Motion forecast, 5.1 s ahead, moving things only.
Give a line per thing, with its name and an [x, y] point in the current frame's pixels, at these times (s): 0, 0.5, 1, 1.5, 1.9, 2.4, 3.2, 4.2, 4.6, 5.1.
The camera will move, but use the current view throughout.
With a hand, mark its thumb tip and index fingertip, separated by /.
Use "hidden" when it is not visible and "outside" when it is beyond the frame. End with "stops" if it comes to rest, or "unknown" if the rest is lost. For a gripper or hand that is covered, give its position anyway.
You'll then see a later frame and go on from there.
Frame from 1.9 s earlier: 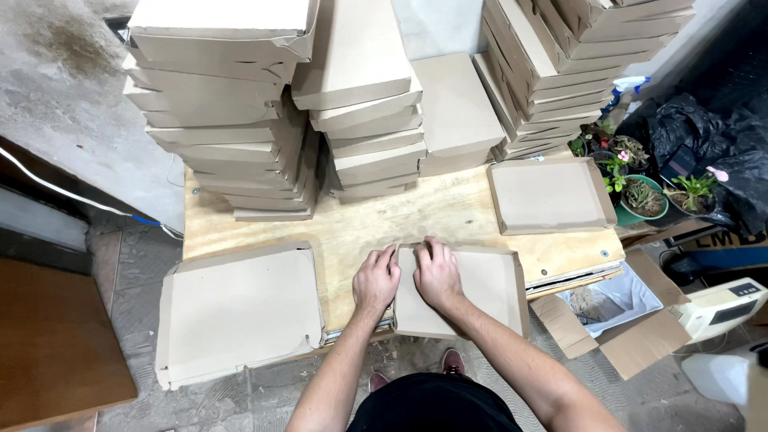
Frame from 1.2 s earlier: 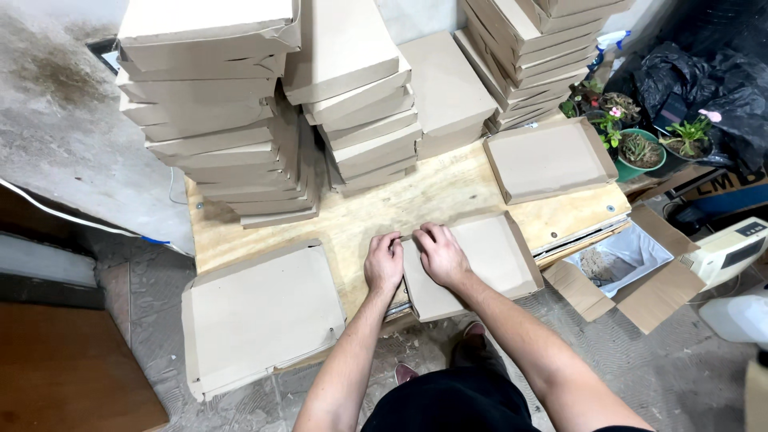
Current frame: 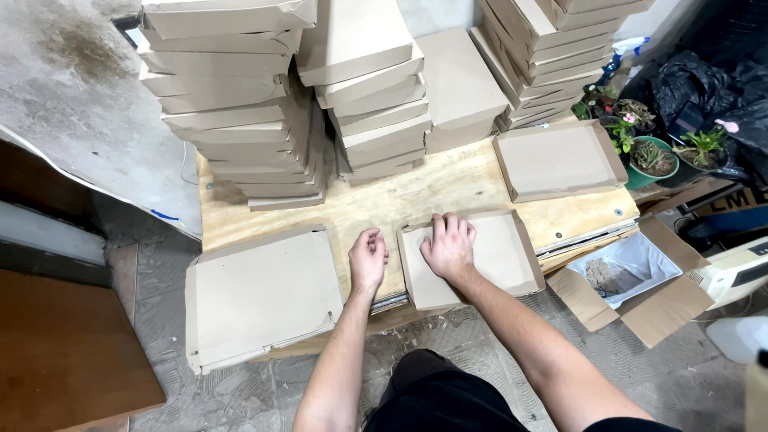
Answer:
shallow brown cardboard tray: [469, 258] [453, 262] [434, 273] [440, 267] [442, 268] [445, 268] [444, 268] [452, 255] stops
right hand: [427, 240]/[435, 216] [394, 264]/[407, 251] [392, 310]/[378, 286] [393, 244]/[388, 218] [393, 245]/[390, 223] [395, 246]/[391, 223] [405, 233]/[409, 215] [399, 252]/[391, 235] [401, 247]/[391, 226] [401, 248]/[390, 228]

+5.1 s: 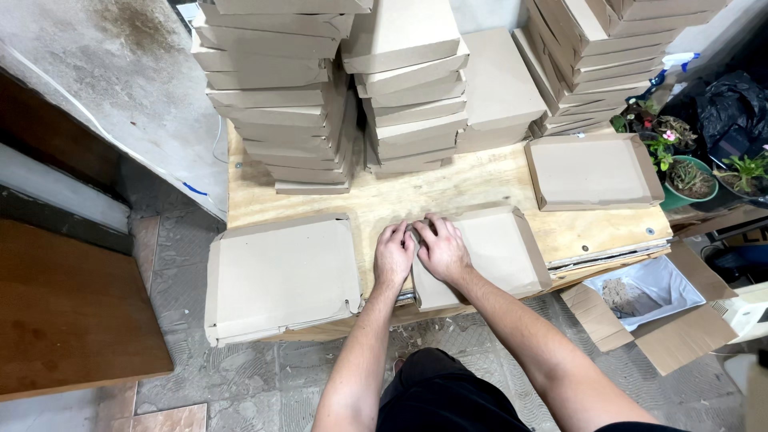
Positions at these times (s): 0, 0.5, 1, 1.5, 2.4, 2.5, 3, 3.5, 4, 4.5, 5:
shallow brown cardboard tray: [478, 257] [477, 256] [474, 256] [469, 256] [496, 255] [499, 259] [456, 212] [440, 234] [442, 240] [439, 233] [439, 233]
left hand: [406, 232]/[406, 219] [398, 236]/[398, 222] [396, 236]/[396, 223] [396, 234]/[396, 228] [381, 223]/[384, 220] [388, 237]/[389, 235] [393, 234]/[388, 235] [395, 252]/[368, 232] [429, 258]/[405, 234] [438, 245]/[412, 221] [442, 261]/[425, 221]
right hand: [422, 245]/[414, 224] [423, 245]/[416, 225] [426, 241]/[429, 216] [531, 225]/[539, 220] [552, 186]/[541, 181] [554, 175]/[536, 179] [524, 200]/[529, 191] [486, 233]/[491, 214] [457, 241]/[470, 217] [448, 233]/[460, 205] [447, 227]/[458, 201]

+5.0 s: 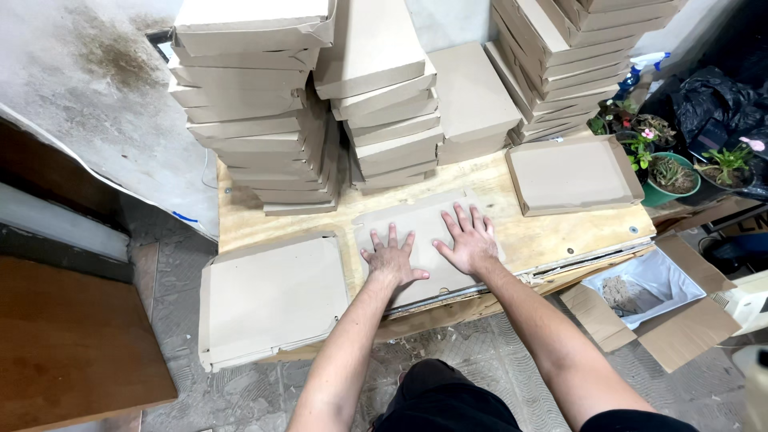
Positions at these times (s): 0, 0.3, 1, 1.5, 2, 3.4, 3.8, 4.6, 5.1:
shallow brown cardboard tray: [426, 247] [426, 251] [433, 244] [440, 224] [337, 250] [272, 296] [275, 297] [279, 292] [279, 292]
shallow brown cardboard tray: [574, 175] [574, 175] [574, 175] [574, 175] [574, 175] [574, 175] [574, 175] [555, 190] [474, 240]
left hand: [430, 275]/[412, 236] [425, 285]/[415, 255] [423, 281]/[413, 252] [397, 253]/[374, 235] [286, 270]/[270, 244] [318, 286]/[309, 267] [346, 262]/[335, 255] [423, 257]/[411, 243] [420, 250]/[409, 245]
right hand: [433, 241]/[443, 214] [450, 234]/[460, 217] [478, 224]/[479, 212] [496, 215]/[497, 199] [396, 237]/[397, 227] [334, 283]/[350, 274] [392, 276]/[394, 276] [499, 205]/[502, 195] [471, 216]/[469, 208]

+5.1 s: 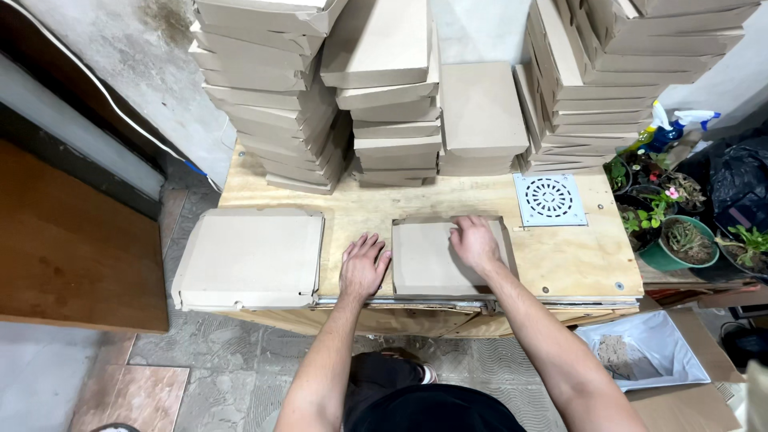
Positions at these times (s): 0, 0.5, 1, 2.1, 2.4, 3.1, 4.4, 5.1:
shallow brown cardboard tray: [451, 256] [451, 253] [448, 253] [456, 253] [455, 259] [441, 278] [438, 279] [450, 268]
left hand: [390, 251]/[384, 244] [387, 246]/[381, 243] [391, 217]/[390, 217] [372, 224]/[374, 228] [392, 229]/[385, 232] [389, 231]/[391, 228] [379, 228]/[377, 229] [386, 221]/[382, 226]
right hand: [451, 232]/[452, 223] [402, 244]/[404, 215] [401, 244]/[402, 218] [418, 233]/[419, 216] [446, 225]/[451, 208] [408, 248]/[399, 226] [406, 250]/[396, 229] [461, 229]/[467, 223]

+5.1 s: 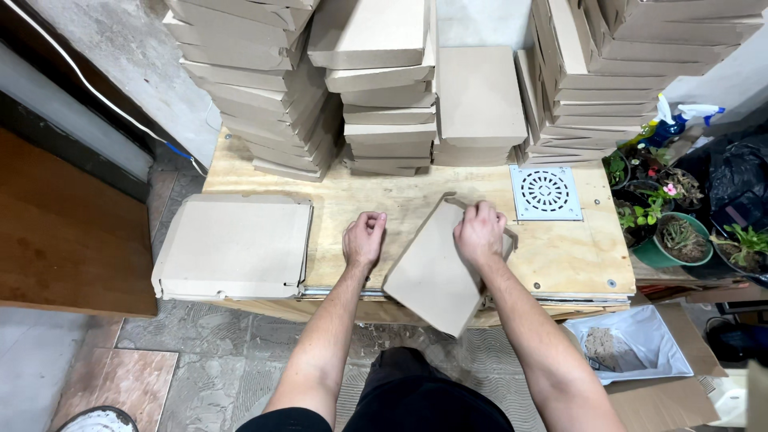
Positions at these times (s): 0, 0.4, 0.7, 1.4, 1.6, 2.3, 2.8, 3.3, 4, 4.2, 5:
shallow brown cardboard tray: [449, 264] [438, 256] [448, 261] [444, 265] [446, 265] [444, 265] [464, 265] [426, 275] [423, 283] stops
left hand: [385, 214]/[379, 218] [387, 232]/[386, 225] [383, 234]/[388, 229] [384, 231]/[384, 225] [386, 231]/[384, 228] [375, 224]/[373, 227] [394, 227]/[385, 227] [391, 239]/[385, 239] [378, 222]/[379, 222] [383, 225]/[380, 224] [376, 221]/[374, 224]
right hand: [462, 224]/[468, 217] [481, 233]/[490, 229] [416, 247]/[415, 231] [397, 249]/[391, 232] [397, 248]/[391, 231] [398, 252]/[394, 239] [456, 223]/[463, 217] [430, 231]/[438, 214] [395, 245]/[393, 225] stops

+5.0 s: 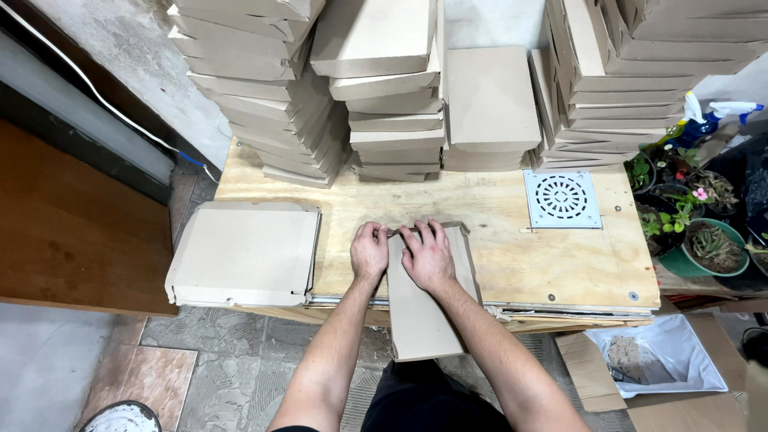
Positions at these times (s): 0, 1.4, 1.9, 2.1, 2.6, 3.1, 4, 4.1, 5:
shallow brown cardboard tray: [432, 292] [422, 204] [457, 237] [441, 238] [425, 246] [428, 256] [385, 245] [358, 238] [265, 250]
left hand: [384, 226]/[382, 229] [362, 184]/[374, 178] [403, 238]/[399, 199] [391, 242]/[389, 213] [375, 259]/[369, 230] [376, 275]/[370, 242] [320, 224]/[322, 194] [292, 221]/[293, 188] [213, 218]/[206, 196]
right hand: [405, 251]/[402, 228] [490, 209]/[473, 202] [460, 272]/[445, 255] [445, 274]/[458, 242] [466, 241]/[489, 224] [483, 253]/[483, 229] [446, 255]/[448, 223] [426, 250]/[428, 221] [317, 254]/[320, 233]

